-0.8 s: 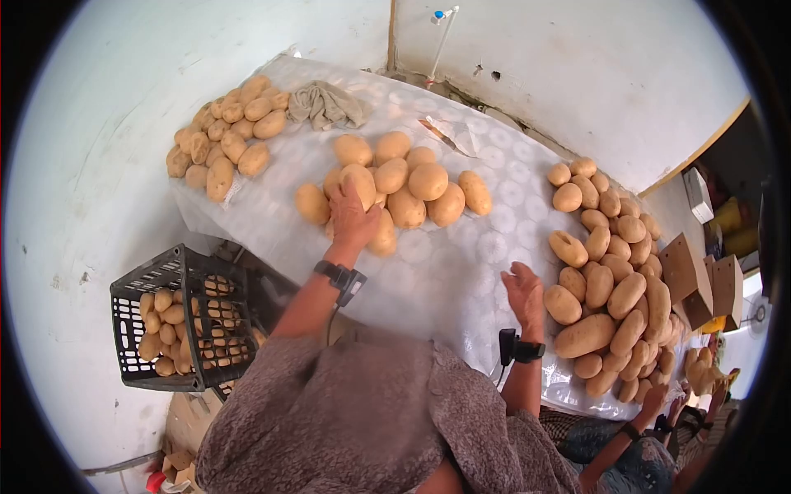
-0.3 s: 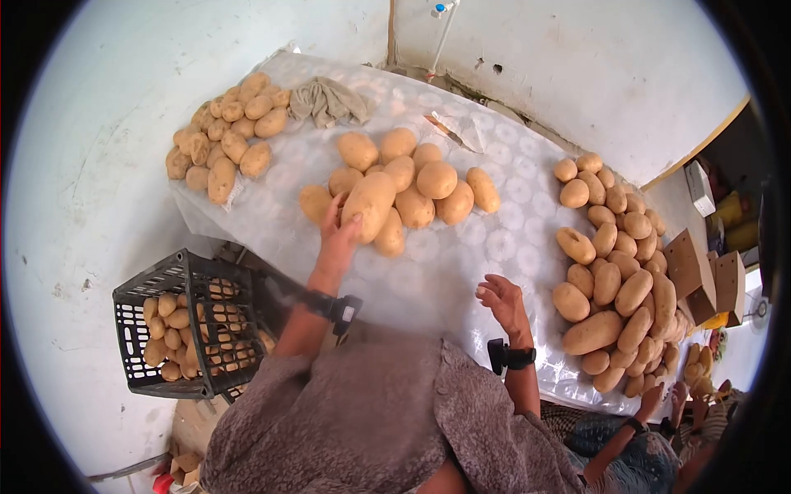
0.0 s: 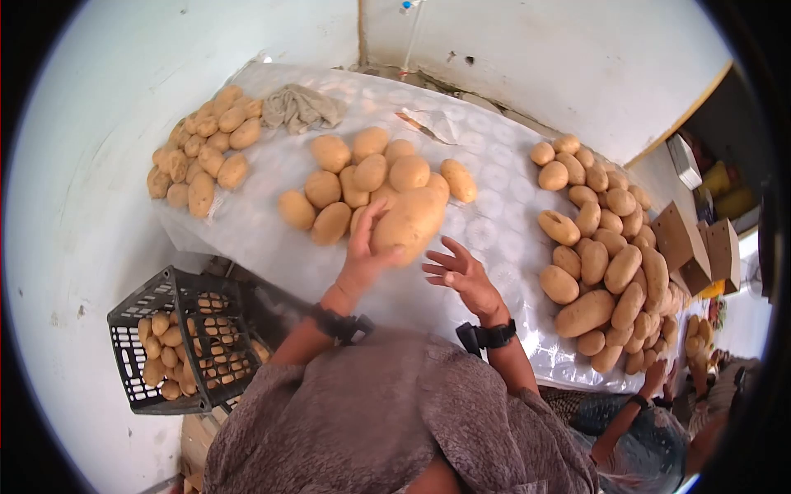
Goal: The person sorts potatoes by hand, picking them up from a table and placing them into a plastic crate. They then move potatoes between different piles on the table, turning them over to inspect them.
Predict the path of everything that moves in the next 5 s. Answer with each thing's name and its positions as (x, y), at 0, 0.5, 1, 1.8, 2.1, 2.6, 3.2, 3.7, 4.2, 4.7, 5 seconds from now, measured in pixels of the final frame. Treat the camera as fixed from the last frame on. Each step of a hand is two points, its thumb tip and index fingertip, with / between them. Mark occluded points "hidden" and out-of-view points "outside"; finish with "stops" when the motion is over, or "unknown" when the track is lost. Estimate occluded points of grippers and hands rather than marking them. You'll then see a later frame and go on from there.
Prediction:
large oblong potato: (409, 225) (496, 262) (544, 247) (541, 253) stops
long potato with a crack: (559, 227) (559, 227) (559, 227) (559, 227) (559, 227) (559, 227) (550, 224) (529, 191) (489, 238) (498, 231) (545, 208)
left hand: (401, 249)/(385, 200) (448, 288)/(456, 251) (404, 282)/(404, 261) (343, 255)/(335, 234) (364, 258)/(362, 239) (361, 272)/(360, 256) (369, 287)/(368, 271) (465, 235)/(461, 212) (470, 241)/(471, 221) (483, 239)/(481, 225) (446, 248)/(448, 237)
right hand: (444, 273)/(439, 242) (494, 279)/(491, 248) (544, 262)/(559, 233) (548, 257)/(559, 227) (552, 245)/(563, 230) (558, 221)/(558, 214) (551, 236)/(557, 216) (541, 196)/(529, 171) (505, 250)/(502, 213) (502, 246)/(503, 218) (550, 215)/(552, 196)

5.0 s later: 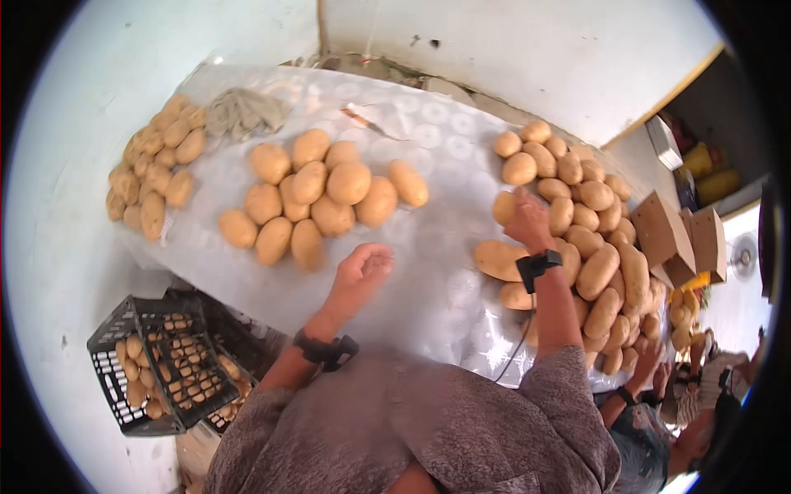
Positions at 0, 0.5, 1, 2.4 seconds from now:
long potato with a crack: (508, 209) (522, 219) stops
smooth oval potato: (307, 245) (307, 245) (307, 241) (441, 257)
left hand: (388, 267)/(390, 254) (312, 268)/(304, 252) (326, 252)/(291, 229) (377, 302)/(374, 271)
right hand: (514, 215)/(516, 194) (523, 223)/(531, 202) (396, 281)/(401, 257) (441, 281)/(431, 242)

